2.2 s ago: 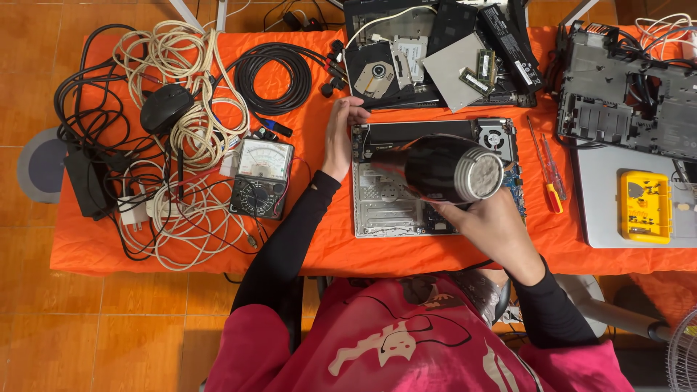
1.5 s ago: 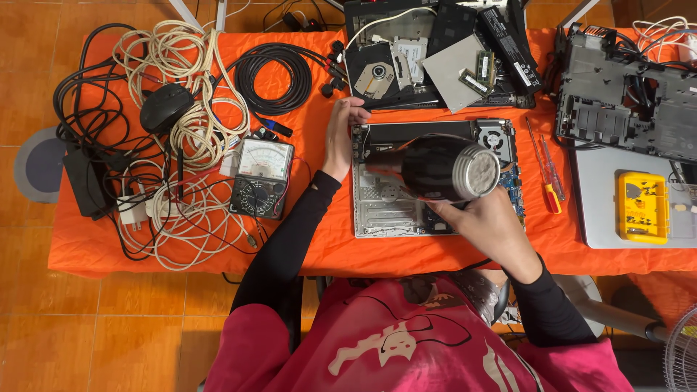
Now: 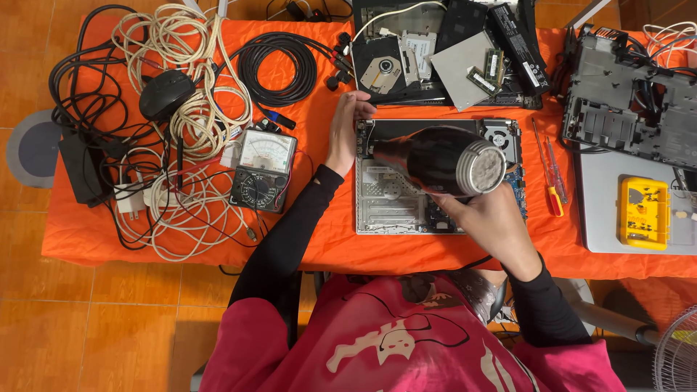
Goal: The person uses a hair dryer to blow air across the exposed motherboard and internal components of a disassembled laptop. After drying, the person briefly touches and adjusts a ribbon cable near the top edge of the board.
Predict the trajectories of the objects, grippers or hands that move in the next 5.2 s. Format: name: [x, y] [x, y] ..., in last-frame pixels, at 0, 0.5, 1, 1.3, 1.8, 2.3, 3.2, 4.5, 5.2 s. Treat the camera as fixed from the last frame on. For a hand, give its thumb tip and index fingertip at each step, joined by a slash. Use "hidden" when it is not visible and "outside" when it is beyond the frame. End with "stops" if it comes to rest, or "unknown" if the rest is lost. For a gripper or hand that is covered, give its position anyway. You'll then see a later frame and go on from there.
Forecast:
black hair dryer: [443, 160] [439, 154] [440, 152] [441, 147] [442, 151] [446, 149] [449, 154] [468, 171] [469, 171]
right hand: [439, 197]/[442, 183] [436, 190]/[439, 175] [432, 187]/[435, 171] [431, 185]/[432, 169] [430, 188]/[431, 173] [426, 184]/[430, 169] [432, 191]/[432, 177] [451, 208]/[453, 199] [453, 208]/[454, 199]

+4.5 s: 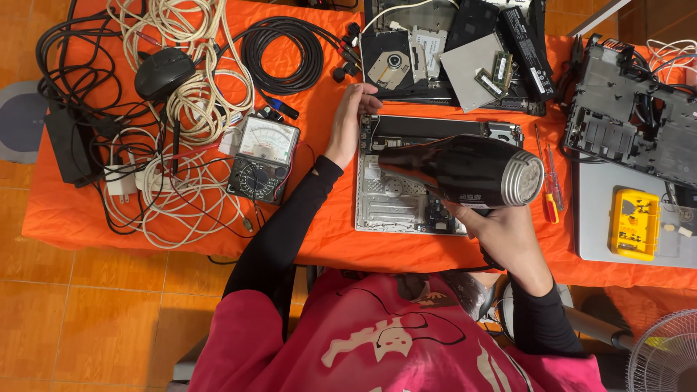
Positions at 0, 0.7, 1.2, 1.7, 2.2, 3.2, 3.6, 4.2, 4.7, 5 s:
black hair dryer: [470, 170] [471, 170] [475, 170] [485, 168] [494, 165] [460, 154] stops
right hand: [452, 205]/[454, 197] [453, 206]/[454, 197] [455, 206]/[454, 194] [458, 204]/[464, 201] [465, 198]/[469, 189] [446, 189]/[449, 180] [443, 190]/[445, 178] [440, 194]/[441, 179] [443, 193]/[448, 186] [443, 191]/[444, 179]

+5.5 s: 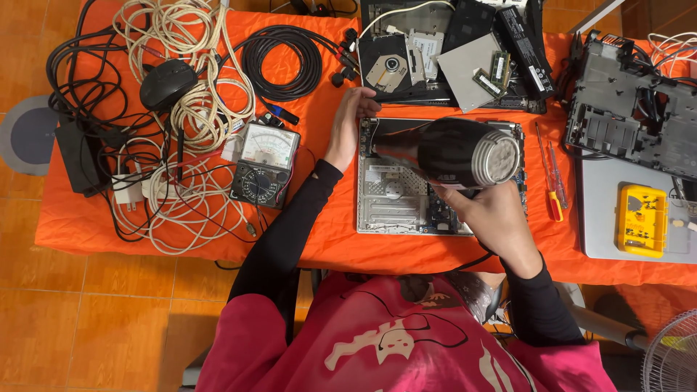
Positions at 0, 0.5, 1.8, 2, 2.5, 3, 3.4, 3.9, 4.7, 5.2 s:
black hair dryer: [453, 151] [452, 152] [450, 145] [450, 145] [450, 138] [449, 138] [451, 136] [450, 136] [521, 173] [570, 169]
right hand: [442, 188]/[442, 178] [442, 188]/[444, 178] [436, 184]/[437, 173] [437, 184]/[439, 171] [436, 179]/[437, 168] [436, 177]/[438, 166] [436, 178]/[436, 167] [434, 174]/[437, 165] [493, 207]/[500, 190] [536, 197]/[539, 203]

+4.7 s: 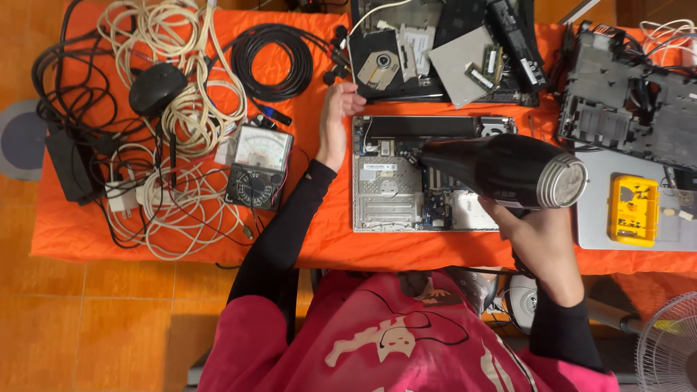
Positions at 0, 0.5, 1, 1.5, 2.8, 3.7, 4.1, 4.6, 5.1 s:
black hair dryer: [512, 169] [561, 163] [568, 153] [616, 177] [608, 247] [611, 265] [590, 244] [565, 226] [544, 224]
right hand: [484, 203]/[491, 185] [527, 192]/[531, 198] [530, 188]/[535, 181] [570, 202]/[571, 217] [569, 268]/[579, 256] [577, 289]/[583, 270] [563, 271]/[572, 244] [545, 257]/[547, 231] [528, 255]/[532, 224]

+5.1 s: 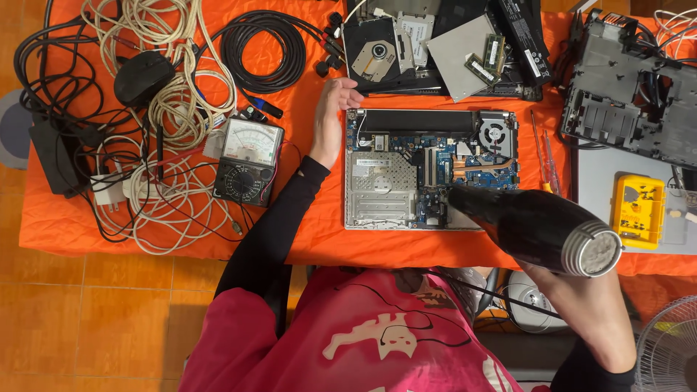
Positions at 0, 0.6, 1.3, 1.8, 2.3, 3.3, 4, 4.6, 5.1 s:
black hair dryer: [538, 226] [521, 232] [500, 241] [515, 248] [501, 241] [505, 221] [452, 242] [421, 213] [420, 209]
right hand: [519, 257]/[525, 225] [510, 265]/[512, 234] [501, 284]/[502, 248] [506, 287]/[505, 248] [499, 280]/[497, 239] [500, 259]/[501, 226] [465, 282]/[467, 253] [442, 252]/[443, 232] [435, 245]/[437, 226]

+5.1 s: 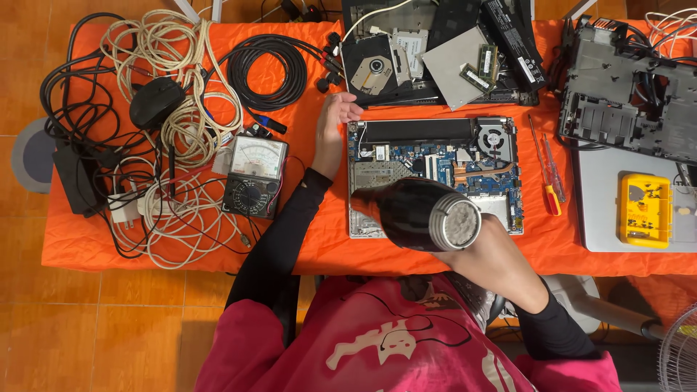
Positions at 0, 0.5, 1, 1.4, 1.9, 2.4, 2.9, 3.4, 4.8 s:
black hair dryer: [419, 213] [430, 204] [418, 208] [417, 185] [414, 183] [418, 159] [419, 253] [553, 285] [569, 171]
left hand: [331, 99]/[353, 99] [332, 100]/[355, 101] [332, 100]/[354, 101] [332, 98]/[355, 100] [333, 99]/[356, 100] [334, 104]/[354, 108] [335, 113]/[350, 121] [337, 112]/[353, 120] [339, 97]/[360, 100]
right hand: [436, 248]/[437, 229] [436, 239]/[435, 214] [435, 248]/[430, 223] [430, 226]/[430, 204] [427, 225]/[433, 214] [416, 200]/[419, 185] [440, 285]/[416, 252] [539, 321]/[537, 289] [542, 206]/[553, 205]

